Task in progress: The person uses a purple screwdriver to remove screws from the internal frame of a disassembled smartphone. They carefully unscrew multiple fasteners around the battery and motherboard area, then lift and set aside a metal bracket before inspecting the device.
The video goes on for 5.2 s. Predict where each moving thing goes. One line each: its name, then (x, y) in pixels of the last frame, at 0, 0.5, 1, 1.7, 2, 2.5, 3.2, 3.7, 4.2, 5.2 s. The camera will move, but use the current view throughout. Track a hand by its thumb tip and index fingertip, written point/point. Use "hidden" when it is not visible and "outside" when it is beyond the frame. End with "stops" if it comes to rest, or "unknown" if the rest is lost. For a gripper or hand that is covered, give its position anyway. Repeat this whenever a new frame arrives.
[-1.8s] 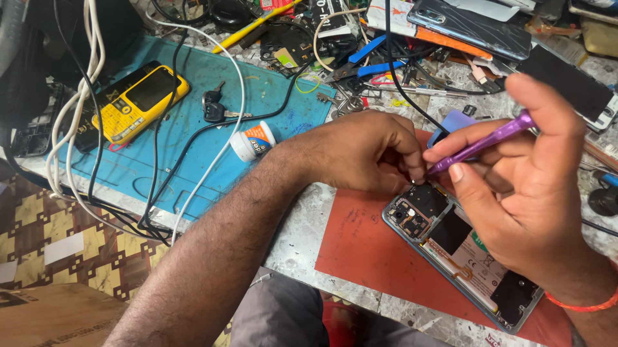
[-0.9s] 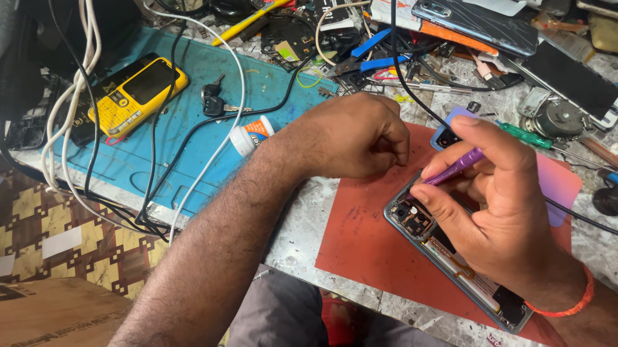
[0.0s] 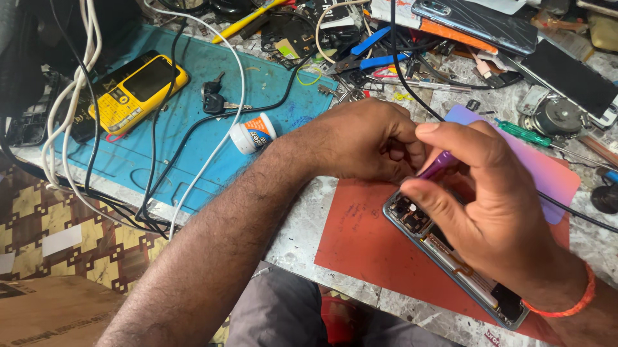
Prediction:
purple screwdriver: (431, 171) (399, 169) (386, 174) (381, 172) (388, 165) (396, 157) (416, 178) (413, 183) (412, 191) (413, 197)
left hand: (406, 182)/(413, 164) (384, 182)/(393, 165) (375, 181)/(375, 165) (370, 182)/(375, 165) (365, 182)/(368, 167) (343, 186)/(349, 182) (347, 193)/(344, 188) (340, 201)/(339, 185) (343, 203)/(338, 189) (314, 198)/(325, 182)
right hand: (408, 192)/(426, 133) (390, 185)/(393, 139) (389, 187)/(385, 143) (377, 188)/(383, 137) (382, 184)/(400, 126) (383, 166)/(416, 121) (408, 184)/(436, 143) (403, 189)/(432, 150) (402, 197)/(430, 160) (404, 201)/(435, 169)

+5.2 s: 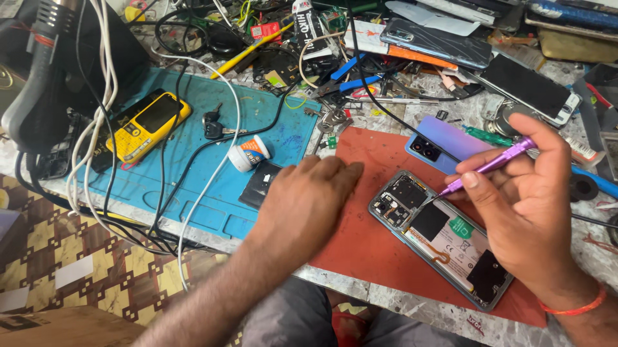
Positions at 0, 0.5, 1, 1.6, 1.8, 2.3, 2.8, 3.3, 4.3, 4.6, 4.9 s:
purple screwdriver: (482, 170) (496, 201) (473, 161) (448, 173) (433, 175) (414, 182) (406, 174) (403, 172) (407, 170) (423, 162) (432, 167)
opened smartphone with exposed battery: (441, 240) (441, 253) (435, 262) (433, 268) stops
left hand: (343, 197)/(353, 173) (443, 326)/(409, 238) (429, 325)/(416, 251) (428, 342)/(416, 274) (421, 331)/(415, 274) (427, 342)/(410, 276) (426, 341)/(412, 274) (426, 341)/(409, 273) (379, 260)/(387, 237) (379, 205)/(377, 196) (376, 199)/(376, 191)
right hand: (471, 178)/(507, 124) (506, 203)/(519, 171) (451, 164)/(498, 113) (426, 182)/(462, 134) (415, 185)/(446, 135) (399, 201)/(398, 155) (401, 185)/(393, 135) (385, 181)/(387, 127) (392, 191)/(409, 123) (417, 181)/(438, 112) (413, 182)/(447, 121)

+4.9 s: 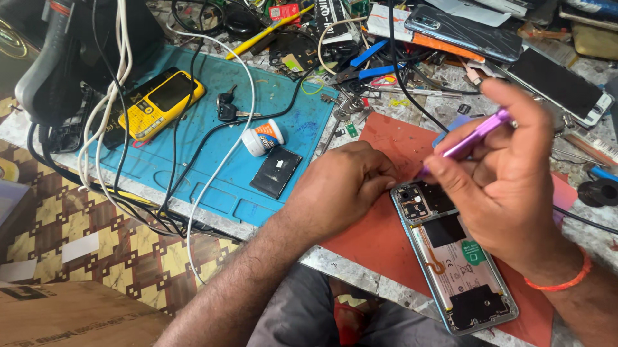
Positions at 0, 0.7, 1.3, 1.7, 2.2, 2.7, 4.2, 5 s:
purple screwdriver: (459, 147) (427, 174) (414, 171) (424, 171) (434, 162) (419, 169) (424, 172) (463, 153)
left hand: (392, 184)/(392, 176) (387, 191)/(389, 184) (391, 192)/(383, 183) (392, 193)/(388, 182) (424, 200)/(414, 185) (418, 199)/(406, 184) (391, 197)/(403, 180) (397, 188)/(381, 182)
right hand: (434, 166)/(480, 94) (415, 195)/(422, 138) (395, 190)/(399, 136) (409, 188)/(405, 143) (409, 175)/(416, 133) (405, 180)/(405, 133) (411, 194)/(427, 124) (438, 168)/(480, 103)

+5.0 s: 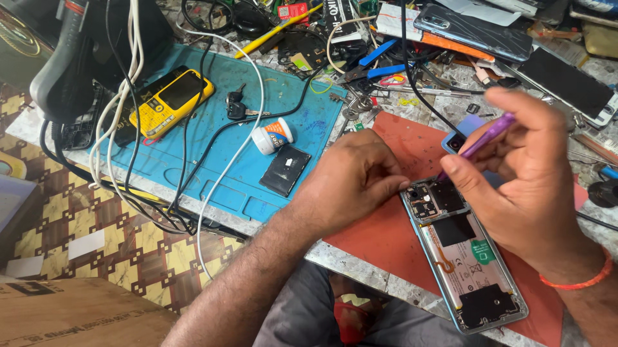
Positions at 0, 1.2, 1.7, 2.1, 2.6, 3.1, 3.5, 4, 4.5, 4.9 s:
purple screwdriver: (473, 149) (443, 173) (447, 163) (452, 165) (451, 164) (461, 154) (508, 135) (526, 163) (549, 159) (546, 166)
opened smartphone with exposed battery: (464, 254) (464, 254) (464, 254) (464, 254) (464, 254) (464, 254) (464, 254) (464, 254) (465, 256) (429, 223)
left hand: (405, 185)/(389, 179) (394, 186)/(398, 176) (392, 187)/(398, 177) (393, 188)/(399, 179) (395, 186)/(400, 178) (410, 195)/(406, 184) (391, 176)/(392, 168) (384, 178)/(394, 171) (420, 270)/(478, 192) (408, 259)/(410, 177)
right hand: (447, 165)/(491, 98) (441, 189)/(434, 145) (431, 184)/(441, 122) (437, 185)/(450, 123) (455, 189)/(456, 119) (457, 170)/(483, 99) (482, 146)/(541, 84) (507, 173)/(565, 106) (528, 164)/(597, 111) (521, 174)/(598, 116)

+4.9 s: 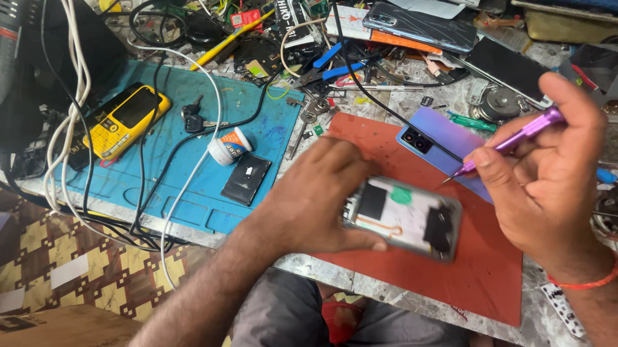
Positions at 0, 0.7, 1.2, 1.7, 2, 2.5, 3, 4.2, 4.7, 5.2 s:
purple screwdriver: (503, 147) (484, 153) (472, 152) (458, 153) (461, 136) (465, 138) (454, 151) (470, 156) (456, 157) (446, 155)
opened smartphone with exposed battery: (394, 214) (387, 206) (386, 207) (386, 208) (380, 210) stops
left hand: (381, 252)/(376, 171) (380, 250)/(370, 169) (381, 250)/(371, 173) (385, 240)/(371, 162) (445, 158)/(446, 155) (450, 165)/(440, 158) (414, 174)/(414, 159) (398, 177)/(400, 174) (396, 176)/(397, 173) (394, 177)/(395, 173)
right hand: (482, 157)/(544, 94) (462, 160)/(512, 103) (460, 164)/(478, 108) (445, 157)/(452, 117) (440, 150)/(443, 113) (437, 152)/(450, 116) (449, 153)/(453, 109) (456, 167)/(471, 119) (442, 168)/(458, 117) (432, 166)/(442, 122)

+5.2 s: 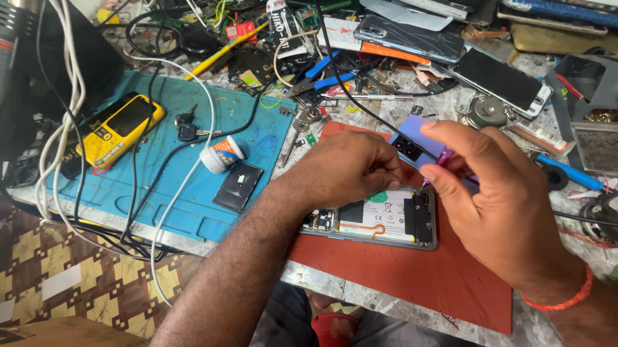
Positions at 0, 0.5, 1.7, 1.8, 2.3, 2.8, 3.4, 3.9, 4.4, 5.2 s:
purple screwdriver: (438, 162) (437, 160) (449, 157) (448, 158) (461, 151) (498, 135) (481, 157) (471, 165) (472, 162) (464, 151)
left hand: (387, 185)/(389, 180) (390, 187)/(388, 180) (395, 181)/(399, 178) (397, 181)/(400, 177) (416, 197)/(415, 188) (432, 204)/(432, 194) (392, 169)/(398, 164) (428, 189)/(439, 180) (433, 188)/(437, 180) (459, 188)/(457, 168)
right hand: (425, 173)/(433, 128) (418, 172)/(430, 122) (436, 170)/(454, 105) (445, 174)/(451, 115) (456, 175)/(483, 103) (483, 155)/(539, 84) (464, 171)/(506, 102) (456, 180)/(484, 122) (454, 175)/(481, 119) (446, 169)/(459, 112)

